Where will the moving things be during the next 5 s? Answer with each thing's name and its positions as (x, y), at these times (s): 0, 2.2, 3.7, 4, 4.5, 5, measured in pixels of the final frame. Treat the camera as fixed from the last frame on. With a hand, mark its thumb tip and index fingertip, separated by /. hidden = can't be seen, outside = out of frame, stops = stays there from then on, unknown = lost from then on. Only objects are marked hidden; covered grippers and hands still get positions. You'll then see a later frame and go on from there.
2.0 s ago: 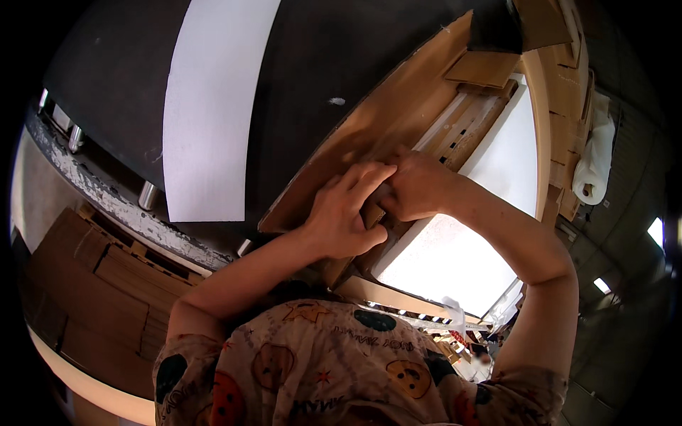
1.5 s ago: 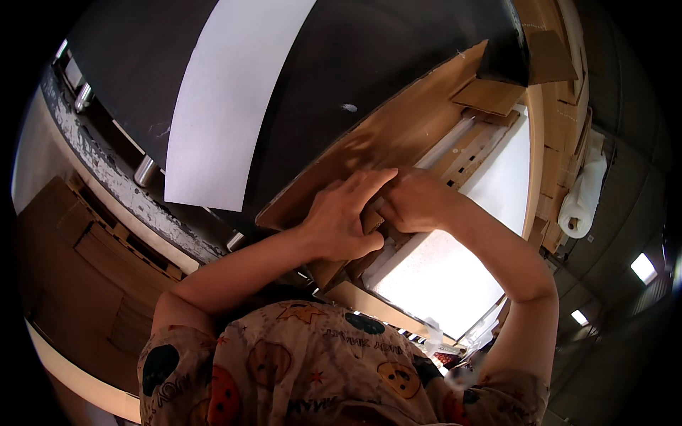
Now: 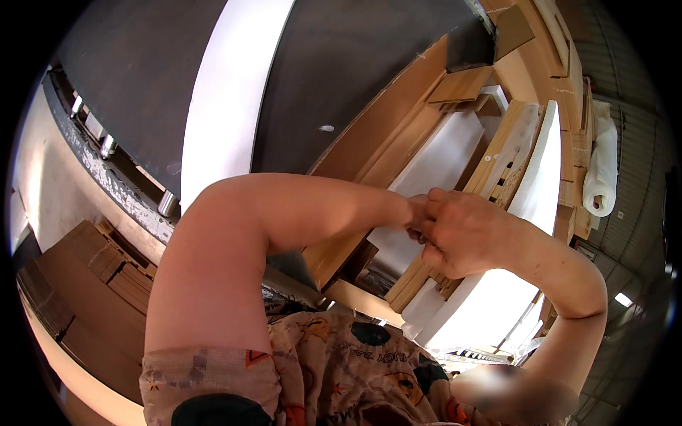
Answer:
brown board with two round holes: hidden hidden (327, 84) (315, 67) (267, 45) hidden
stack of white furniture panels: (506, 272) (493, 259) (498, 269) (496, 227) (501, 218) (496, 222)
right hand: (432, 251)/(436, 239) (436, 201)/(434, 192) (380, 278)/(399, 259) (380, 275)/(406, 261) (387, 285)/(399, 256) (376, 277)/(390, 260)

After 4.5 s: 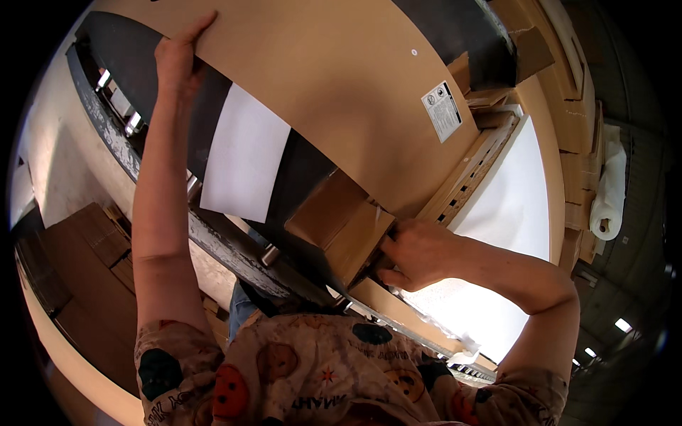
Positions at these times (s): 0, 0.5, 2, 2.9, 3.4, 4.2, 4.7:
brown board with two round holes: (298, 59) hidden (478, 302) (463, 303) (476, 324) (482, 241) outside
white foam strip: (248, 144) (248, 144) (248, 144) (248, 144) (248, 144) (270, 98) (289, 98)
right hand: (387, 273)/(400, 250) (378, 267)/(392, 255) (441, 351)/(448, 344) (463, 370)/(465, 366) (472, 354)/(471, 351) (491, 345)/(491, 342) (503, 324)/(518, 317)

